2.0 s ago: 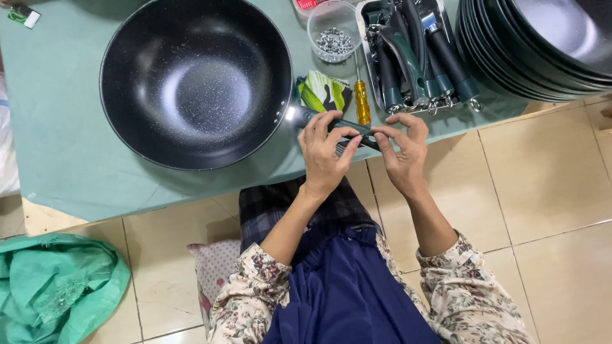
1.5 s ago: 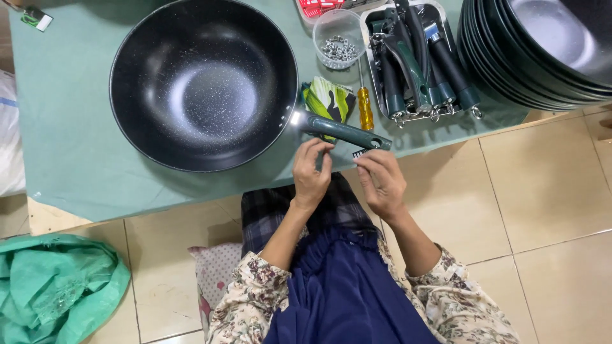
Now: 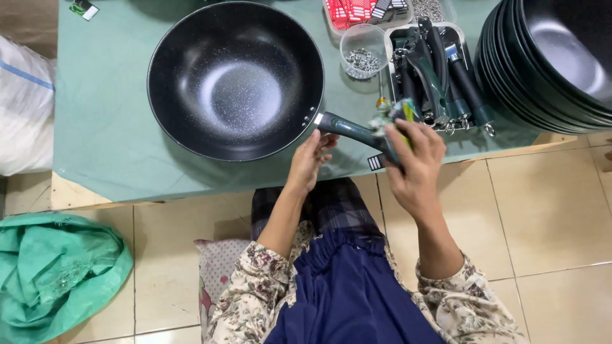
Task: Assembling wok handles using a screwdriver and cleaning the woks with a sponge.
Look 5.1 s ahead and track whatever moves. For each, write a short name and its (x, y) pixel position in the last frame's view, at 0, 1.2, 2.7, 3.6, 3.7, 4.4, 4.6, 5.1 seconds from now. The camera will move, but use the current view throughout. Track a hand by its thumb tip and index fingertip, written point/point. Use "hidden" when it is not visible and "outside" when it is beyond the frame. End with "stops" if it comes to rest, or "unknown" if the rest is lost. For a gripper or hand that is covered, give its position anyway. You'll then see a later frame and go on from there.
green patterned sponge cloth: (397, 122) (360, 130) (351, 121) (326, 125) (329, 126) (301, 185) (293, 198) (224, 151)
left hand: (318, 131)/(329, 130) (314, 121)/(331, 126) (313, 117)/(331, 126) (304, 121)/(321, 128) (304, 122)/(322, 129) (278, 156)/(286, 163) (255, 168)/(268, 164) (214, 192)/(199, 172)
right hand: (384, 154)/(387, 128) (358, 144)/(350, 110) (351, 139)/(345, 107) (337, 144)/(323, 114) (343, 143)/(328, 115) (300, 194)/(291, 164) (290, 202)/(275, 173) (218, 151)/(218, 146)

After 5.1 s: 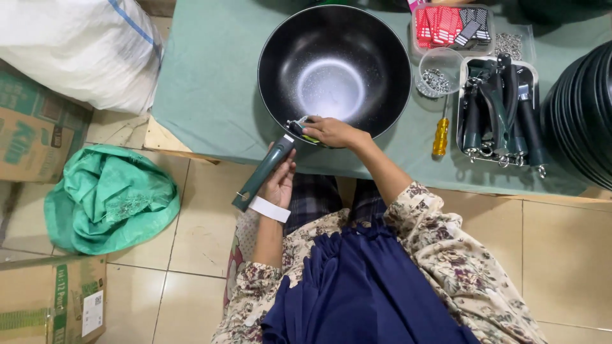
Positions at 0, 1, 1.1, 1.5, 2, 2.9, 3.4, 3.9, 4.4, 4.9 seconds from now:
black and green wok with dark green handle: (335, 76) (354, 93) (355, 98) (355, 100) (354, 102) (354, 94) stops
green patterned sponge cloth: (308, 131) (320, 109) (333, 120) (328, 65) (300, 67) (353, 68) (366, 93) (294, 129) (386, 99) (402, 110)
left hand: (287, 163)/(276, 144) (242, 83)/(243, 83) (243, 80)/(243, 80) (246, 68)/(246, 67) (247, 66)/(247, 63) (247, 61)/(247, 59) (256, 77)/(254, 75) (271, 91)/(268, 86) (275, 87)/(272, 81) (275, 89)/(273, 84)
right hand: (303, 130)/(299, 125) (313, 131)/(306, 109) (332, 143)/(320, 123) (320, 91)/(319, 63) (287, 92)/(273, 77) (336, 77)/(332, 55) (350, 99)/(347, 81) (287, 116)/(286, 98) (369, 110)/(366, 91) (385, 128)/(384, 110)

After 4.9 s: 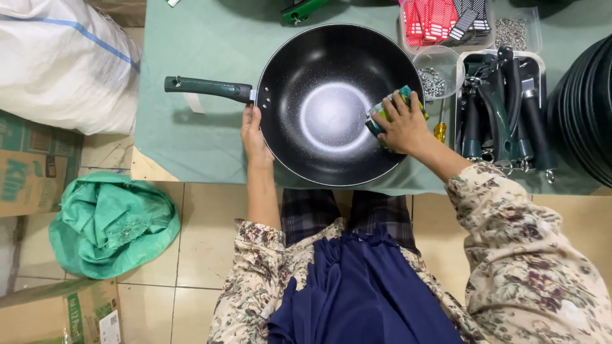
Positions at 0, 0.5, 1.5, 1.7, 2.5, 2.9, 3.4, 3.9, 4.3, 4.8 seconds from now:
black and green wok with dark green handle: (339, 105) (340, 105) (342, 107) (343, 105) (340, 105) (341, 106) (339, 107) (340, 107) (338, 44) (342, 30)
green patterned sponge cloth: (394, 115) (318, 168) (270, 82) (299, 113) (342, 127) (311, 78) (326, 65) (375, 40) outside (413, 59)
left hand: (255, 108)/(253, 102) (255, 109)/(253, 104) (254, 112)/(252, 108) (257, 110)/(254, 106) (255, 108)/(252, 102) (255, 110)/(252, 104) (255, 111)/(252, 105) (256, 113)/(249, 108) (249, 71)/(249, 67) (223, 39)/(248, 37)
right hand: (377, 136)/(374, 116) (303, 177)/(298, 163) (259, 110)/(258, 76) (292, 143)/(282, 116) (340, 153)/(326, 131) (301, 106)/(296, 77) (327, 95)/(310, 72) (374, 52)/(375, 30) outside (419, 59)/(414, 50)

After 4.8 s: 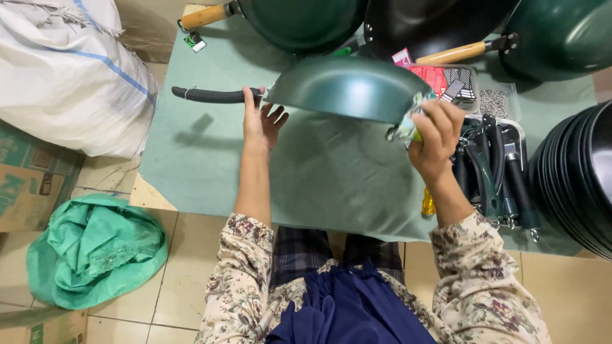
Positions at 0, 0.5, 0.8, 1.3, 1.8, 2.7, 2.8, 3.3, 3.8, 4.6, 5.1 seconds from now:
black and green wok with dark green handle: (349, 91) (335, 164) (330, 158) (330, 154) (331, 152) stops
green patterned sponge cloth: (410, 122) (375, 223) (349, 198) (300, 176) (376, 131) (319, 99) (300, 108) (339, 131) (321, 160) (300, 139) (315, 183)
left hand: (242, 87)/(263, 85) (252, 150)/(260, 144) (250, 150)/(262, 140) (240, 155)/(264, 138) (241, 150)/(266, 138) stops
right hand: (415, 123)/(411, 115) (376, 241)/(363, 220) (339, 211)/(342, 183) (280, 191)/(277, 176) (379, 112)/(377, 104) (303, 87)/(309, 91) (277, 111)/(285, 108) (327, 131)/(324, 115) (306, 168)/(304, 147) (277, 151)/(280, 134) (295, 197)/(293, 181)

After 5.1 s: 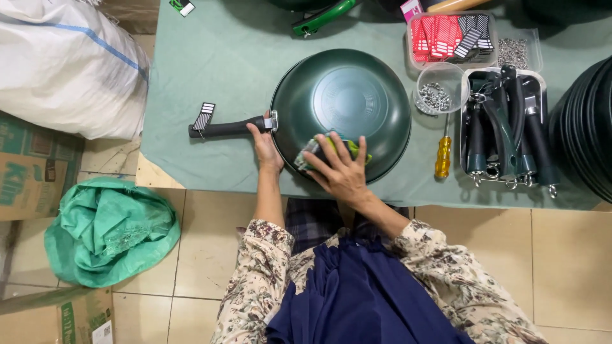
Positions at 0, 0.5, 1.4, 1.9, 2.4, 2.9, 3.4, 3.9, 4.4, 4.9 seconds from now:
green patterned sponge cloth: (326, 154) (390, 122) (330, 65) (298, 118) (254, 127) (248, 125) (240, 133) (240, 132) (322, 73) (389, 111)
left hand: (247, 123)/(271, 109) (247, 125)/(270, 111) (248, 127)/(270, 113) (251, 124)/(269, 110) (266, 123)/(272, 112) (254, 119)/(262, 111) (251, 123)/(261, 121) (262, 115)/(275, 120) (262, 122)/(271, 109) (248, 120)/(274, 113)
right hand: (306, 170)/(303, 153) (389, 112)/(400, 96) (312, 49)/(319, 52) (281, 141)/(282, 130) (241, 125)/(241, 118) (242, 120)/(247, 119) (238, 125)/(238, 121) (238, 125)/(239, 126) (308, 67)/(307, 55) (391, 109)/(392, 87)

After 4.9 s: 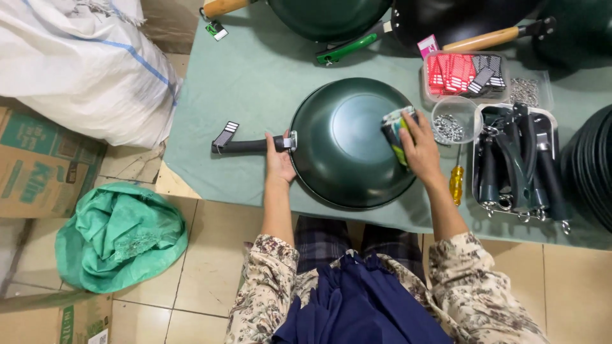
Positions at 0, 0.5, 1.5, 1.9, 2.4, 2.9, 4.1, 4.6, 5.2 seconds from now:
black and green wok with dark green handle: (355, 143) (357, 130) (367, 116) (345, 137) (314, 139) (250, 96) (224, 69) (220, 63) (220, 61)
green patterned sponge cloth: (400, 134) (325, 121) (441, 109) (383, 192) (379, 183) (315, 126) (288, 92) (283, 89) (283, 89)
left hand: (265, 134)/(289, 129) (268, 124)/(282, 120) (271, 79)/(282, 70) (239, 105)/(253, 104) (208, 131)/(224, 126) (175, 124)/(171, 128) (181, 114)/(172, 114) (176, 109)/(168, 108) (175, 105)/(155, 110)
right hand: (402, 131)/(404, 111) (309, 140)/(305, 122) (468, 94)/(457, 105) (385, 188)/(387, 186) (367, 169)/(376, 164) (311, 117)/(315, 109) (274, 78)/(287, 74) (265, 75)/(279, 75) (269, 72)/(283, 74)

